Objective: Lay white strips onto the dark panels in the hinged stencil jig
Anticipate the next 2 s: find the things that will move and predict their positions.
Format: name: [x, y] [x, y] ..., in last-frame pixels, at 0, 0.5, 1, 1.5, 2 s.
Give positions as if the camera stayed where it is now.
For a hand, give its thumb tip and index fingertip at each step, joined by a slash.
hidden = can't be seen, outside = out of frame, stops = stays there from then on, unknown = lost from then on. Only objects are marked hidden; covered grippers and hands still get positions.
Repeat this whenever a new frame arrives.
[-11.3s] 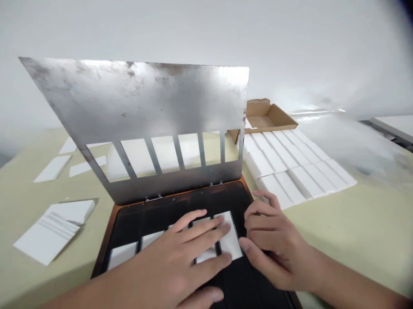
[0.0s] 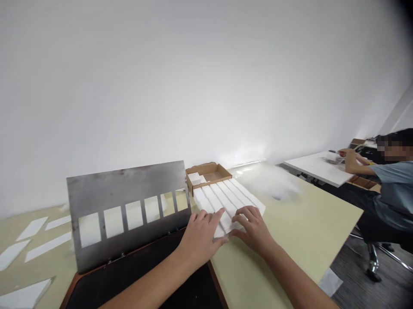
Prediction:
left hand: [226, 240]/[224, 210] [226, 232]/[226, 212] [227, 230]/[224, 210] [229, 230]/[224, 220] [227, 231]/[225, 221]
right hand: [230, 230]/[234, 222] [232, 226]/[234, 223] [233, 224]/[230, 219] [235, 224]/[232, 221] [236, 223]/[233, 224]

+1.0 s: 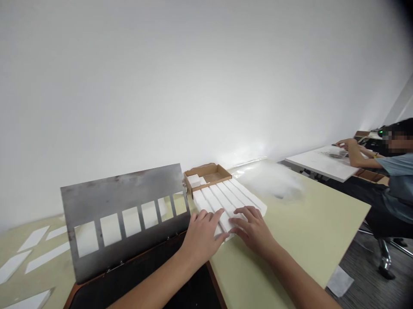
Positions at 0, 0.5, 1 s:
left hand: [227, 233]/[224, 212] [229, 233]/[224, 223] [227, 234]/[225, 224]

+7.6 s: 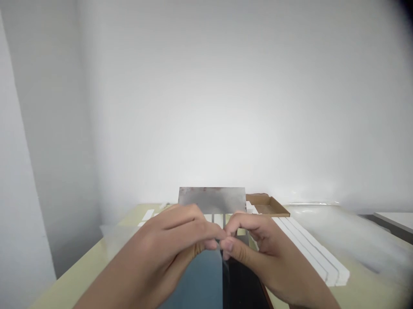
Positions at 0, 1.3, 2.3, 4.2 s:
frosted plastic sheet: [190, 276] [201, 299] outside outside
clear backing film: hidden hidden [227, 285] [246, 286]
left hand: [201, 239]/[218, 248] [198, 257]/[218, 278] [176, 259]/[193, 267] [155, 279]/outside
right hand: [220, 243]/[226, 256] [225, 266]/[232, 282] [235, 302]/outside [254, 268]/[260, 295]

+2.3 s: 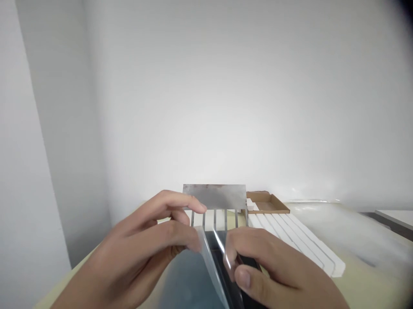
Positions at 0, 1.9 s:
frosted plastic sheet: [190, 282] [202, 285]
clear backing film: [226, 262] [242, 263]
left hand: [183, 241]/[197, 248] [167, 255]/[181, 281]
right hand: [232, 272]/[243, 286] [248, 248]/[254, 272]

